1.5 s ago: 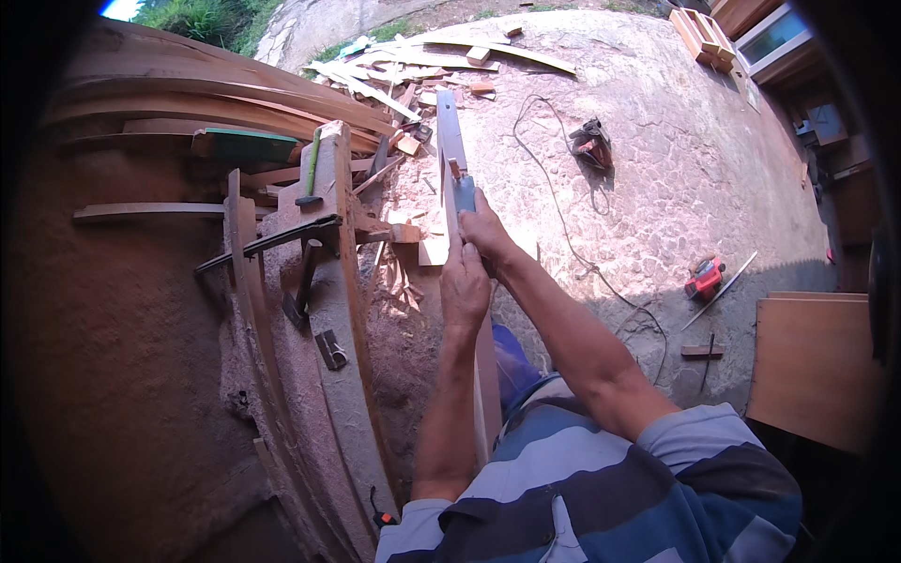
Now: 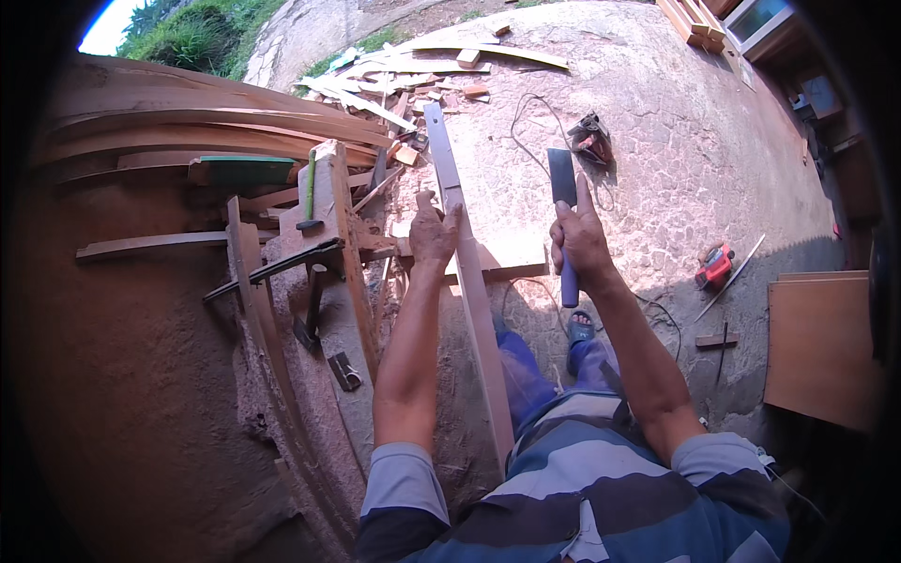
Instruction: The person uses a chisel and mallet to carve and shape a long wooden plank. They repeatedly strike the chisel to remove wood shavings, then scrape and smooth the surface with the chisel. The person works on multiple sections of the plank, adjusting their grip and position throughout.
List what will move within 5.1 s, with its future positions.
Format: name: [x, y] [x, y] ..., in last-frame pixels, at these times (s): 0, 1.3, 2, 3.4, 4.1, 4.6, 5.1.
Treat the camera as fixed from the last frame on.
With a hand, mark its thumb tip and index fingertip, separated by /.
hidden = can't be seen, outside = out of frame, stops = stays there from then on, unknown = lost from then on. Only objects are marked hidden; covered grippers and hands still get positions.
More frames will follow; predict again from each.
wide wood chisel with blue handle: [566, 218] [350, 160] [357, 210] [400, 201] [407, 208] stops
left hand: [455, 205]/[435, 203] [438, 321]/[418, 321] [410, 352]/[438, 400] [360, 147]/[364, 157] [357, 164]/[377, 163] [362, 156]/[385, 156] [370, 164]/[390, 162]
right hand: [561, 202]/[582, 178] [349, 178]/[352, 164] [359, 193]/[370, 200] [385, 130]/[388, 141] [395, 132]/[394, 140] [397, 125]/[398, 133] [392, 138]/[395, 144]

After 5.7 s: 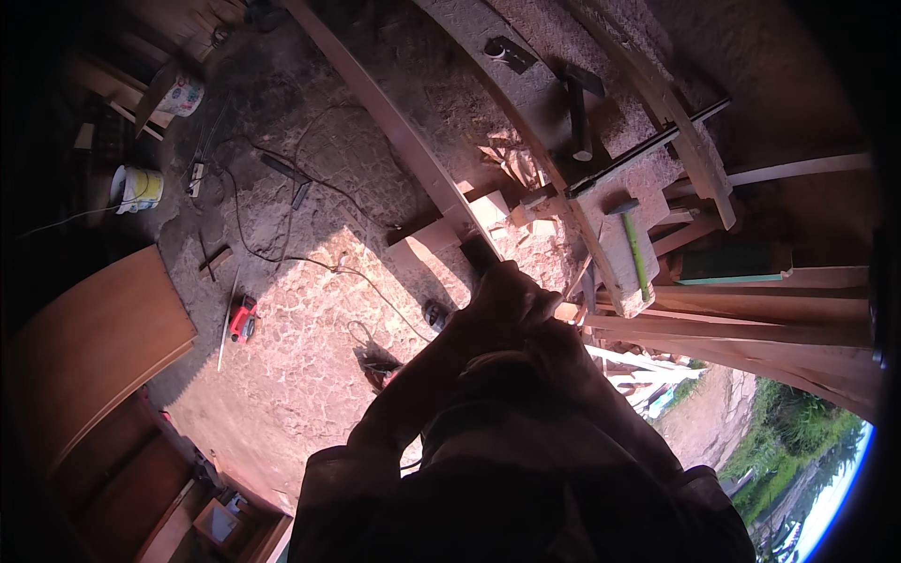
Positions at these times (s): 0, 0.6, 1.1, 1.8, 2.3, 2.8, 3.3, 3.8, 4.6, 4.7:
wide wood chisel with blue handle: [486, 260] [487, 259] [484, 257] [476, 246] [478, 254] [475, 254] [478, 252] [479, 257] [473, 262] [466, 249]
left hand: [545, 306]/[526, 310] [548, 303]/[523, 312] [546, 308]/[531, 306] [541, 289]/[519, 295] [541, 295]/[522, 300] [538, 296]/[520, 300] [543, 291]/[521, 297] [538, 292]/[526, 296] [533, 295]/[513, 302] [531, 291]/[510, 299]
right hand: [528, 347]/[522, 336] [527, 346]/[520, 337] [529, 339]/[521, 332] [523, 327]/[518, 330] [525, 332]/[516, 331] [522, 331]/[511, 326] [520, 331]/[513, 332] [511, 322]/[504, 322] [511, 334]/[506, 333] [512, 333]/[508, 333]

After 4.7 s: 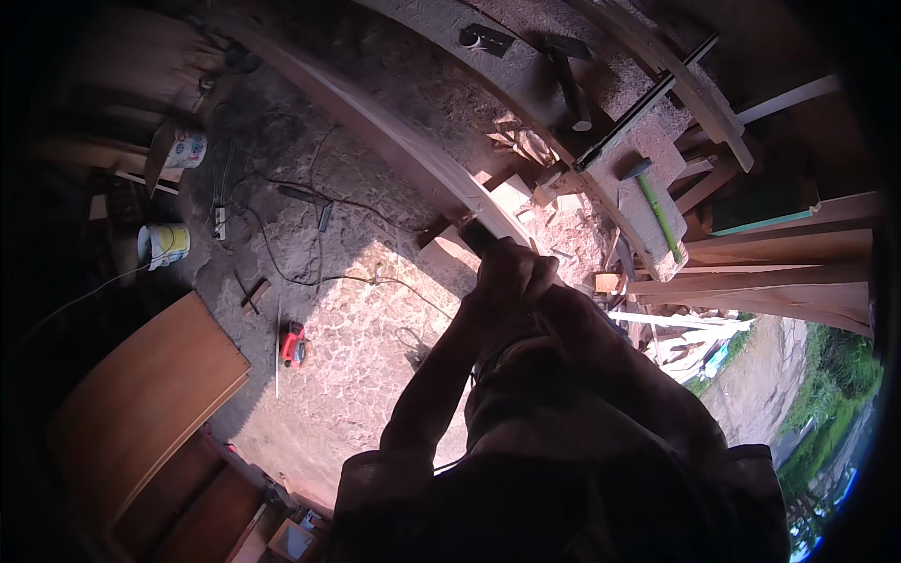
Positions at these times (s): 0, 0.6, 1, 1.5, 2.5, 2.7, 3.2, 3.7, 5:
wide wood chisel with blue handle: [483, 241] [481, 235] [490, 244] [487, 241] [480, 241] [468, 228] [473, 230] [470, 225] [643, 139]
left hand: [554, 270]/[535, 281] [548, 258]/[547, 254] [552, 260]/[538, 271] [549, 266]/[547, 262] [547, 259]/[531, 266] [537, 258]/[542, 246] [539, 259]/[540, 248] [535, 256]/[539, 247] [435, 168]/[417, 139]
right hand: [542, 315]/[539, 316] [535, 307]/[533, 309] [533, 305]/[531, 307] [535, 305]/[533, 310] [534, 307]/[519, 291] [529, 304]/[515, 286] [527, 301]/[512, 276] [526, 296]/[512, 265] [654, 181]/[640, 136]

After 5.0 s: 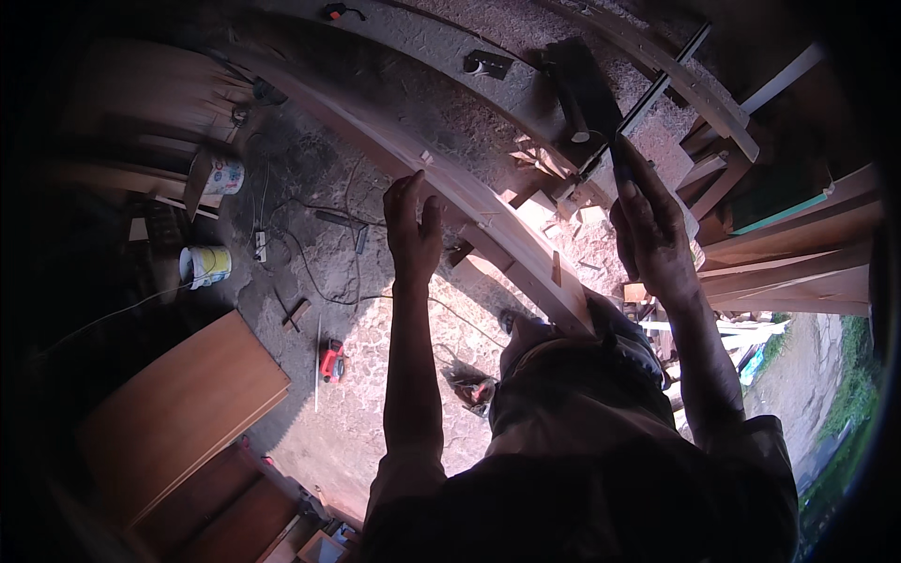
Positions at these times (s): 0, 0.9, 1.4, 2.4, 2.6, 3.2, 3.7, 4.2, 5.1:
wide wood chisel with blue handle: [615, 145] [488, 245] [488, 252] [483, 252] [489, 253] [478, 243] [469, 242] [485, 236] [581, 207]
left hand: [441, 194]/[424, 170] [552, 276]/[541, 279] [543, 287]/[542, 273] [541, 286]/[537, 273] [547, 284]/[542, 269] [537, 276]/[530, 260] [527, 272]/[523, 256] [441, 233]/[442, 214] [464, 176]/[450, 170]
right hand: [628, 184]/[616, 143] [543, 310]/[539, 312] [540, 327]/[528, 318] [538, 325]/[527, 316] [534, 322]/[523, 313] [522, 308]/[509, 290] [509, 294]/[494, 268] [509, 248]/[492, 232] [591, 237]/[585, 222]

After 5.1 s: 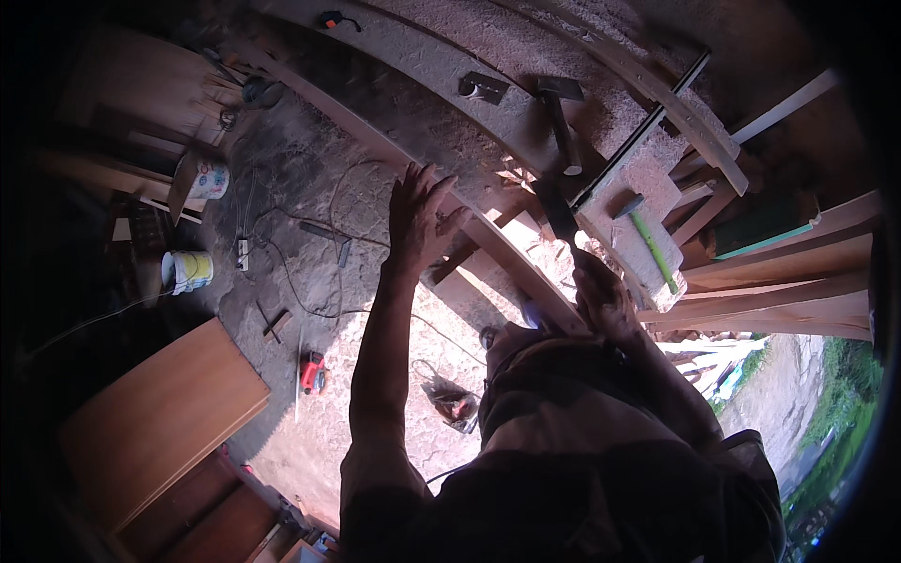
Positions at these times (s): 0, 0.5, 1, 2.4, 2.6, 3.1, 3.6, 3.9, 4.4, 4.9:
wide wood chisel with blue handle: [570, 242] [613, 264] [646, 272] [520, 234] [522, 229] [536, 226] [547, 218] [548, 214] [549, 210] [553, 206]
left hand: [455, 205]/[441, 198] [497, 187]/[491, 186] [488, 173]/[490, 163] [516, 199]/[532, 152] [524, 211]/[542, 153] [536, 223]/[542, 161] [538, 224]/[537, 165] stops
right hand: [578, 273]/[573, 256] [598, 296]/[601, 290] [620, 289]/[621, 288] [497, 246]/[535, 245] [497, 239]/[538, 240] [531, 233]/[555, 232] [532, 235]/[567, 222] [522, 245]/[562, 219] [533, 230]/[563, 216] [537, 230]/[568, 211]

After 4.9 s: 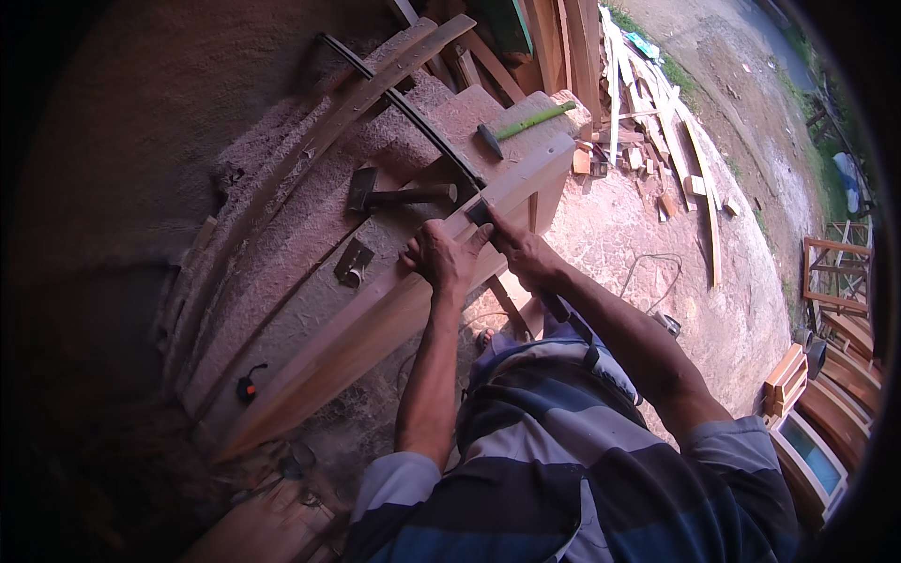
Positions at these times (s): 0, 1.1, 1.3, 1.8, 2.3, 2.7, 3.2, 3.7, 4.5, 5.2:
wide wood chisel with blue handle: [483, 220] [482, 225] [480, 222] [475, 220] [471, 230] [465, 227] [463, 230] [462, 242] [462, 239] [457, 236]
left hand: [495, 234]/[440, 232] [491, 238]/[435, 228] [490, 234]/[437, 229] [483, 230]/[436, 225] [480, 243]/[427, 240] [475, 238]/[427, 238] [474, 241]/[428, 236] [471, 257]/[421, 241] [471, 252]/[423, 244] [468, 249]/[422, 243]
right hand: [505, 240]/[490, 205] [507, 248]/[493, 219] [499, 242]/[488, 213] [494, 238]/[485, 201] [488, 249]/[478, 221] [482, 251]/[475, 218] [477, 247]/[471, 215] [481, 263]/[472, 230] [477, 259]/[471, 230] [481, 260]/[468, 224]

